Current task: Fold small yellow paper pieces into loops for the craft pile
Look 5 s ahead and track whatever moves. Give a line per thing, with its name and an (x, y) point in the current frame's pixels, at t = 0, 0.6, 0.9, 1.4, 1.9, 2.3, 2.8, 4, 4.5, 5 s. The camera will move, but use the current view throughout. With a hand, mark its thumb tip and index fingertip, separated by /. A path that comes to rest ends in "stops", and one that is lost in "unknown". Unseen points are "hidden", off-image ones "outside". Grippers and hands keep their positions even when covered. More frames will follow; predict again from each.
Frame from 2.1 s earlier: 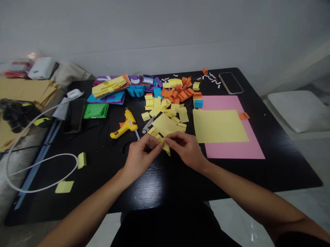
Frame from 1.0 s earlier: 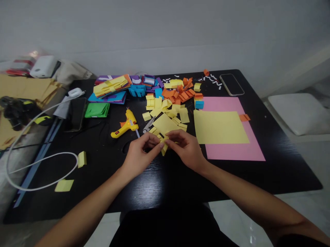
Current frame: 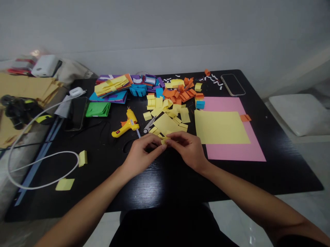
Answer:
left hand: (165, 146)/(164, 147) (162, 143)/(161, 146) (162, 142)/(160, 140) (161, 143)/(163, 143) (160, 143)/(162, 143) (161, 143)/(162, 143) (159, 140)/(163, 140) (159, 140)/(160, 139) (158, 150)/(167, 143) (155, 150)/(159, 149)
right hand: (165, 141)/(166, 137) (164, 144)/(165, 140) (164, 145)/(165, 141) (164, 144)/(164, 141) (165, 144)/(166, 140) (164, 144)/(165, 143) (166, 139)/(165, 139) (168, 151)/(159, 146) (168, 147)/(166, 148) (164, 148)/(164, 148)

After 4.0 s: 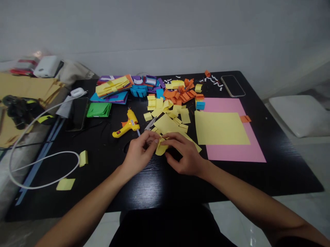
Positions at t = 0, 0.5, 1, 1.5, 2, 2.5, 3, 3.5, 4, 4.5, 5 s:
small yellow paper piece: (161, 147) (165, 147) (164, 146) (165, 148) (162, 141) (162, 140) stops
left hand: (159, 140)/(160, 139) (159, 150)/(167, 143) (155, 150)/(160, 149) (158, 152)/(159, 152) (162, 145)/(160, 143) (164, 145)/(157, 143) (166, 146)/(157, 143) (165, 146)/(157, 143) (165, 146)/(157, 141) (164, 143)/(158, 138) (163, 144)/(160, 137)
right hand: (168, 152)/(160, 146) (169, 148)/(167, 148) (165, 149)/(165, 149) (168, 150)/(167, 150) (164, 147)/(167, 144) (164, 146)/(166, 140) stops

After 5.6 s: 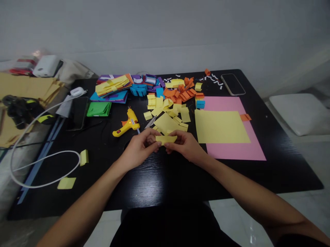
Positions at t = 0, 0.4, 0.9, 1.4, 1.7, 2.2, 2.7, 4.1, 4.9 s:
right hand: (163, 145)/(167, 139) (163, 148)/(165, 142) (163, 147)/(165, 141) (162, 147)/(165, 142) (162, 147)/(165, 142) (162, 145)/(167, 138) (163, 146)/(166, 139) (167, 138)/(170, 131) (164, 142)/(169, 138)

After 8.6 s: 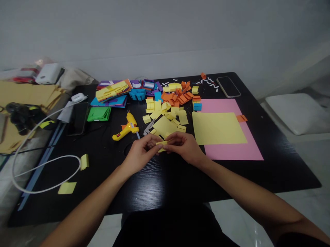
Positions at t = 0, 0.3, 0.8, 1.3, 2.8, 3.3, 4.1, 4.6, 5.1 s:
small yellow paper piece: (162, 144) (161, 145) (161, 145) (162, 146) (161, 147) (159, 151) (163, 141) stops
right hand: (162, 149)/(166, 142) (161, 151)/(166, 145) (163, 144)/(162, 143) (164, 142)/(163, 142) (163, 146)/(164, 142) (161, 154)/(160, 150) (164, 146)/(164, 143) (163, 145)/(167, 137) (164, 146)/(165, 142)

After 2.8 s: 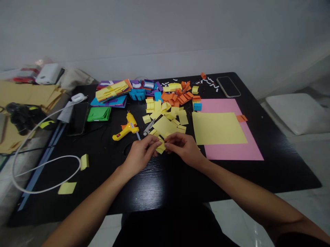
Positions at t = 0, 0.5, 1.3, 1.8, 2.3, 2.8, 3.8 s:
right hand: (164, 146)/(164, 142) (161, 154)/(160, 150) (164, 146)/(164, 143) (163, 145)/(167, 137) (164, 146)/(165, 142) (164, 145)/(164, 141) (161, 147)/(164, 143)

